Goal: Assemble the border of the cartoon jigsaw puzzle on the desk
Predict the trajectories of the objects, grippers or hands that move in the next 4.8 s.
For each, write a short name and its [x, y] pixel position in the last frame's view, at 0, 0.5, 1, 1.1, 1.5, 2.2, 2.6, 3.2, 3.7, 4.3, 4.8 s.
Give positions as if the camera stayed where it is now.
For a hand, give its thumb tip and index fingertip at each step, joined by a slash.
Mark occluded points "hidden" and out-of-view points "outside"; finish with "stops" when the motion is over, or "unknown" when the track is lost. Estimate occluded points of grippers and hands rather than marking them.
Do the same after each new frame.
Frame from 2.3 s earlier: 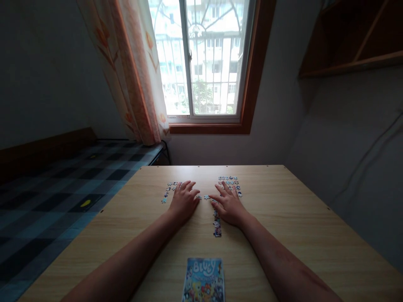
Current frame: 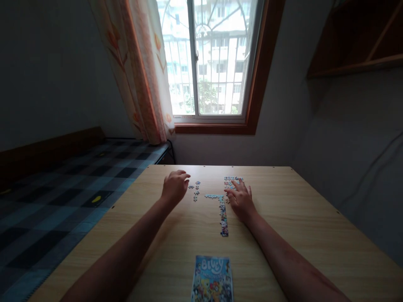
light blue puzzle edge piece: [173, 201] [173, 201] [173, 201] [173, 201] [173, 206] [177, 208] [180, 212] [189, 205] [208, 195] stops
left hand: [187, 181]/[190, 178] [169, 201]/[170, 197] [168, 207]/[169, 205] [167, 204]/[171, 203] [169, 206]/[174, 206] [174, 208]/[179, 206] [177, 213]/[179, 209] [188, 207]/[187, 205] [205, 194]/[207, 193] stops
right hand: [228, 192]/[224, 191] [229, 193]/[224, 193] [229, 193]/[224, 193] [229, 193]/[224, 193] [229, 193]/[224, 194] [231, 193]/[227, 195] [231, 193]/[227, 195] [228, 194]/[225, 196] [222, 199]/[219, 195] [220, 200]/[216, 197] [220, 201]/[216, 197]

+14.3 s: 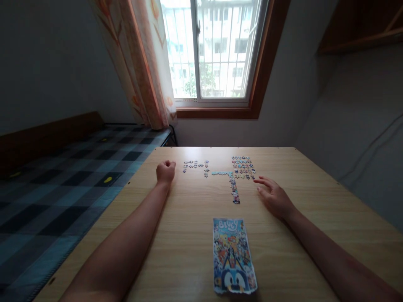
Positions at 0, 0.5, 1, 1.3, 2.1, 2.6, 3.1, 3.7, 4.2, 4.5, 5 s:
left hand: [174, 162]/[171, 169] [170, 159]/[172, 168] [169, 163]/[173, 165] [173, 165]/[177, 164] [175, 167]/[178, 168] [175, 168]/[179, 167] [177, 167]/[179, 165] [179, 165]/[182, 160] stops

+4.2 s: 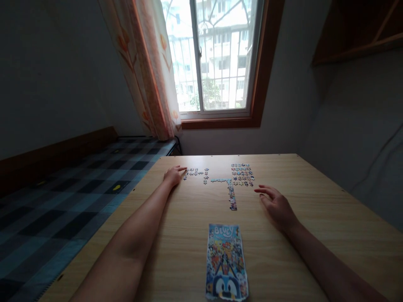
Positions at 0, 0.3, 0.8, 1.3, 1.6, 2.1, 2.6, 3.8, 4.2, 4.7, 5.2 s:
blue patterned puzzle piece: [188, 169] [188, 169] [188, 169] [188, 169] [188, 169] [188, 169] [182, 172] [210, 202] stops
left hand: [182, 173]/[185, 169] [181, 173]/[185, 168] [182, 172]/[184, 168] [180, 172]/[183, 168] [181, 172]/[183, 168] [180, 172]/[185, 166] [180, 172]/[183, 171] [206, 194]/[208, 194] [209, 207]/[210, 201] [204, 202]/[213, 196] [211, 204]/[215, 201]

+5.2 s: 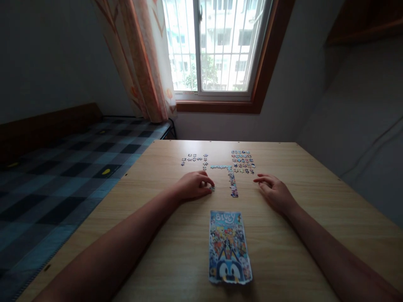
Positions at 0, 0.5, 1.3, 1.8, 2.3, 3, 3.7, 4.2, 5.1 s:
blue patterned puzzle piece: [213, 189] [212, 189] hidden hidden hidden hidden [187, 169] hidden hidden
multicolored puzzle piece: [190, 155] [190, 155] [190, 155] [190, 155] [190, 155] [190, 155] hidden hidden [209, 155]
left hand: [210, 191]/[214, 188] [208, 189]/[213, 188] [194, 178]/[196, 179] [190, 174]/[191, 176] [191, 174]/[190, 176] [187, 167]/[186, 168] [190, 153]/[191, 152] [192, 156]/[193, 154] [211, 155]/[209, 155]

